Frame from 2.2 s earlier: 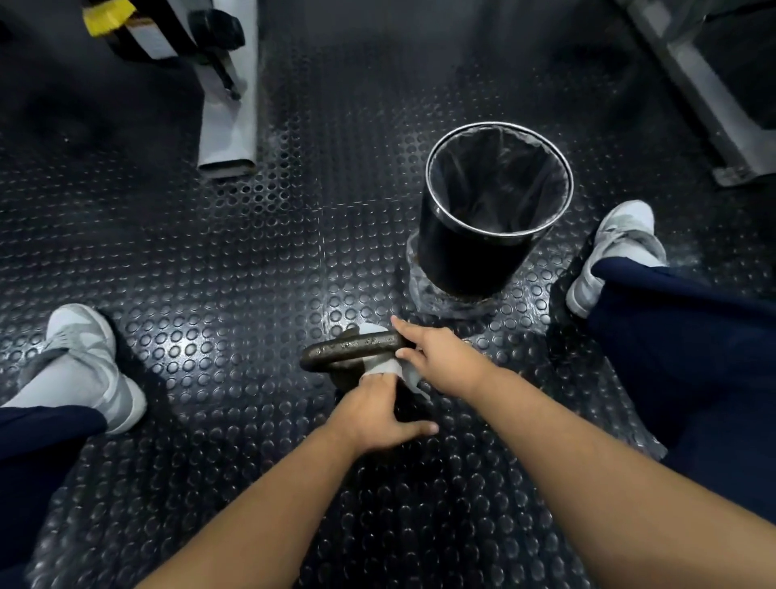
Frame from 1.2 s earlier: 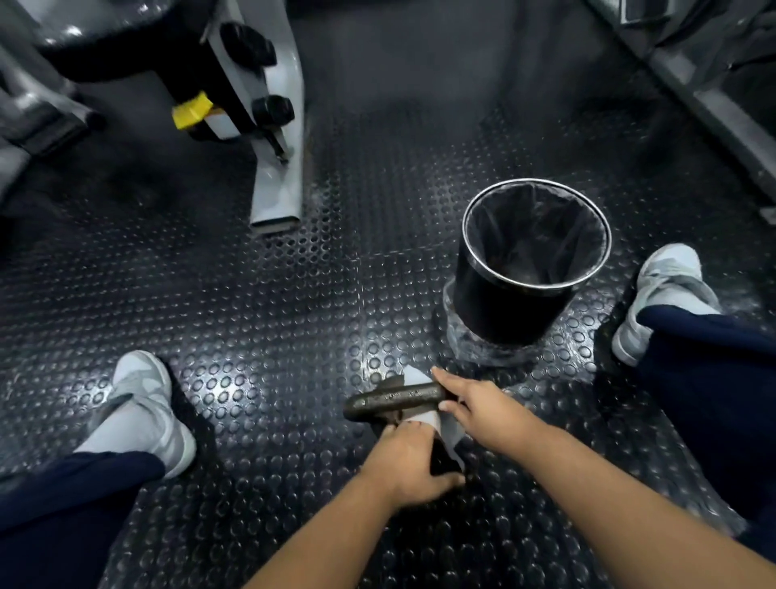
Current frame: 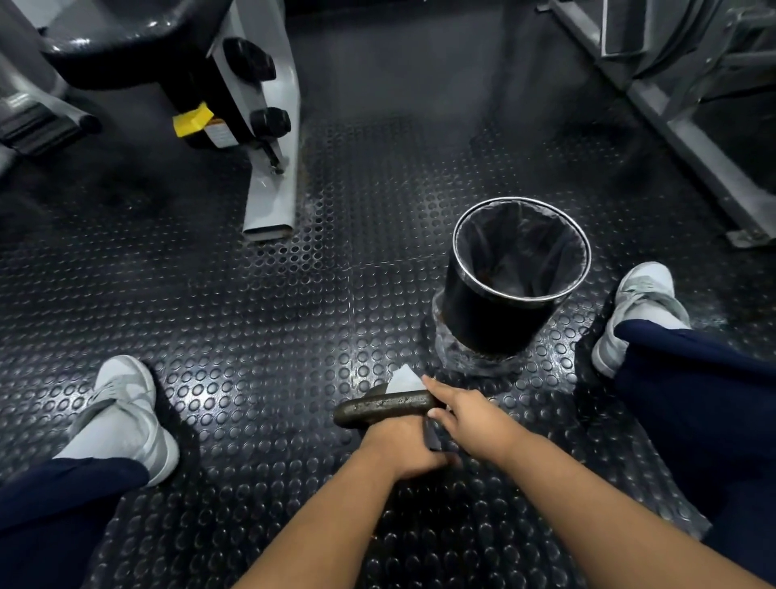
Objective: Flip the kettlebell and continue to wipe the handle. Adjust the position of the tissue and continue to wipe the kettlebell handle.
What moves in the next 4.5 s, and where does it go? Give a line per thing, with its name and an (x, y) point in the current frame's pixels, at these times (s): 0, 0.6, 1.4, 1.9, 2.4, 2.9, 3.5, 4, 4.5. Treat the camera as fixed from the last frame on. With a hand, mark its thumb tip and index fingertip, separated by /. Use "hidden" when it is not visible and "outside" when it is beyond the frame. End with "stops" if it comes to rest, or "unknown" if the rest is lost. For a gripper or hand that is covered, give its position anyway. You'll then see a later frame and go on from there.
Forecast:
black kettlebell: (387, 414) (390, 413) (384, 421) (383, 422) (375, 422) (379, 428) (369, 473) stops
white tissue: (405, 381) (406, 383) (402, 388) (401, 387) (396, 385) (399, 383) (437, 450) (421, 412) (426, 411)
left hand: (460, 460)/(439, 428) (467, 470)/(438, 435) (465, 475)/(425, 442) (474, 471)/(429, 440) (473, 467)/(434, 437) (471, 462)/(435, 435) (412, 434)/(434, 434) (384, 413)/(402, 377) (400, 383)/(399, 386)
right hand: (434, 409)/(424, 373) (435, 409)/(424, 372) (434, 412)/(424, 376) (434, 409)/(425, 374) (433, 408)/(425, 374) (433, 407)/(423, 373) (455, 392)/(428, 445) (444, 373)/(423, 388) (429, 379)/(415, 385)

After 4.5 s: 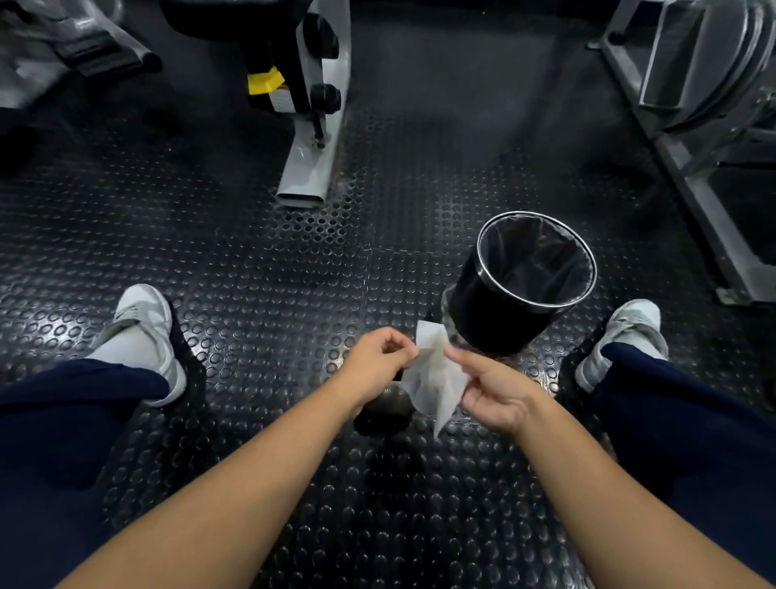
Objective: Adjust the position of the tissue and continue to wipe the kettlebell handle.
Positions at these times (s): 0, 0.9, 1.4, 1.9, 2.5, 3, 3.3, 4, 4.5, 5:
black kettlebell: (386, 404) (382, 391) (385, 391) (381, 388) (381, 388) (382, 390) (378, 391) (384, 389) (380, 385) (385, 382)
white tissue: (434, 375) (400, 372) (404, 372) (405, 369) (401, 365) (401, 364) (397, 365) (408, 366) (407, 371) (406, 365)
left hand: (415, 348)/(414, 350) (381, 372)/(383, 373) (375, 372)/(384, 367) (377, 374)/(387, 368) (372, 372)/(378, 370) (378, 373)/(377, 373) (375, 372)/(380, 369) (377, 374)/(391, 369) (380, 377)/(386, 366) (377, 375)/(378, 371)
right hand: (444, 348)/(428, 353) (394, 409)/(414, 358) (382, 415)/(418, 359) (382, 400)/(423, 348) (365, 417)/(403, 357) (375, 417)/(409, 359) (362, 408)/(396, 350) (389, 410)/(427, 353) (389, 401)/(425, 348) (380, 391)/(417, 342)

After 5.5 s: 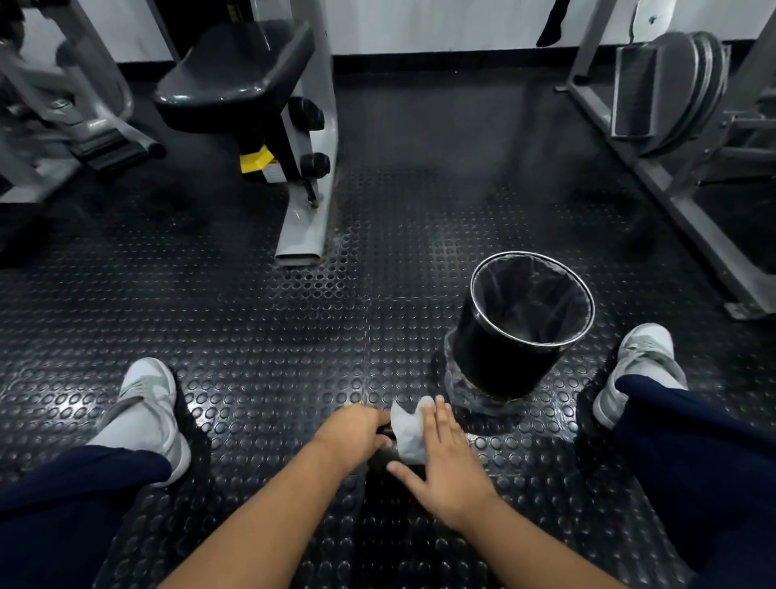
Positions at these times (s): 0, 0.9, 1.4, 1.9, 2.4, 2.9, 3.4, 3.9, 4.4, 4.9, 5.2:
black kettlebell: (386, 447) (384, 452) (383, 457) (386, 456) (390, 457) (388, 458) (389, 457) (384, 461) (383, 465) (388, 466) (384, 460)
right hand: (390, 464)/(430, 400) (370, 471)/(406, 403) (369, 488)/(399, 413) (384, 491)/(415, 414) (397, 500)/(431, 421) (396, 480)/(432, 410) (388, 466)/(428, 404) (376, 472)/(408, 405) (368, 485)/(397, 413) (382, 483)/(410, 413) (370, 472)/(405, 406)

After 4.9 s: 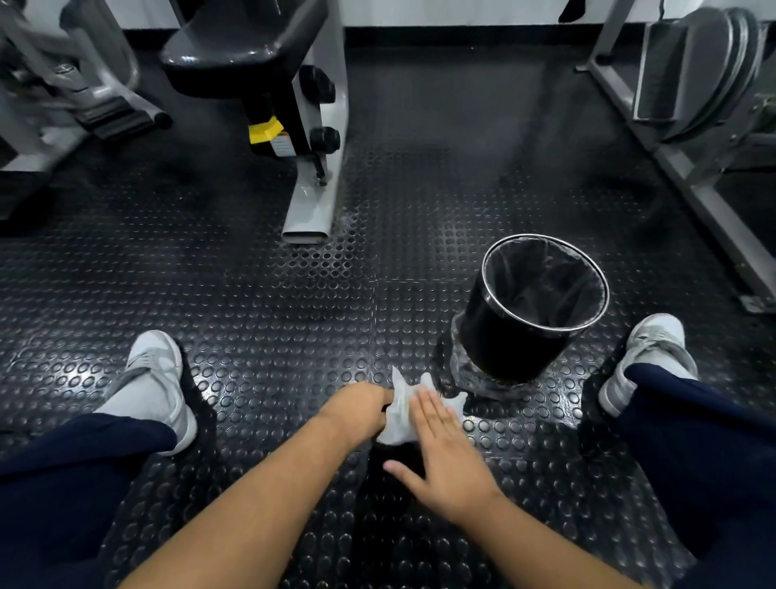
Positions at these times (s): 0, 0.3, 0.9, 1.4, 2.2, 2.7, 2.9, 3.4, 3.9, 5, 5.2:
black kettlebell: (393, 443) (390, 437) (398, 430) (400, 427) (398, 427) (396, 425) (399, 426) (400, 425) (404, 423) (401, 423) (396, 428)
white tissue: (410, 407) (421, 399) (402, 404) (395, 401) (395, 392) (392, 387) (406, 399) (406, 397) (410, 391) (423, 385) (398, 386)
right hand: (388, 459)/(417, 392) (376, 447)/(411, 385) (386, 398)/(412, 407) (388, 371)/(412, 413) (391, 387)/(410, 409) (392, 386)/(412, 411) (410, 397)/(421, 412) (412, 395)/(424, 414) (413, 398)/(421, 407) (404, 406)/(423, 414) (387, 408)/(406, 413)

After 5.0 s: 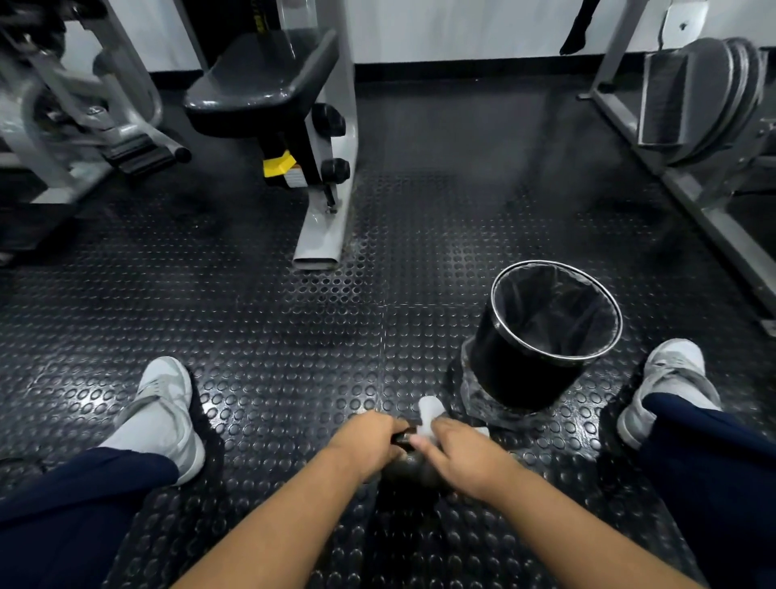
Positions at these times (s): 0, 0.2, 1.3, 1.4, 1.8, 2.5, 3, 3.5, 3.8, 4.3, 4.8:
white tissue: (432, 415) (407, 417) (421, 416) (402, 411) (436, 427) (432, 439) (435, 444) (427, 445) (435, 446) (433, 444) (424, 444)
left hand: (399, 449)/(403, 438) (388, 445)/(393, 447) (396, 450)/(401, 439) (381, 445)/(389, 451) (391, 447)/(398, 443) (397, 452)/(398, 448) (398, 452)/(398, 444) (397, 452)/(399, 446) stops
right hand: (412, 438)/(433, 446) (396, 440)/(415, 445) (406, 420)/(434, 446) (390, 429)/(419, 453) (393, 462)/(439, 426) (463, 411)/(447, 422) (488, 399)/(440, 420) (477, 393)/(433, 423) (493, 398)/(443, 421) (486, 396)/(451, 421) (472, 397)/(426, 421)

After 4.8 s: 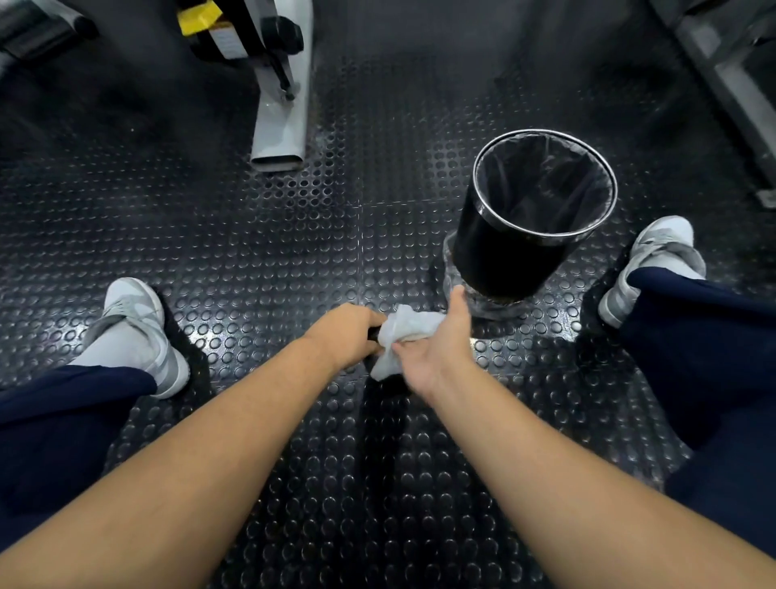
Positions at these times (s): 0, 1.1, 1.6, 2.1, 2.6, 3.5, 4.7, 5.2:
white tissue: (403, 334) (403, 337) (406, 334) (397, 335) (387, 336) (397, 335) (407, 336) (398, 332)
left hand: (376, 349)/(381, 344) (376, 350)/(387, 343) (376, 352)/(377, 344) (370, 350)/(378, 345) (364, 344)/(372, 348) (369, 348)/(379, 343) (375, 349)/(391, 329) (363, 345)/(394, 326)
right hand: (451, 282)/(404, 311) (457, 273)/(416, 315) (458, 277)/(415, 307) (431, 277)/(400, 310) (412, 274)/(378, 311) (431, 274)/(399, 310) (476, 305)/(423, 320) (454, 294)/(401, 311)

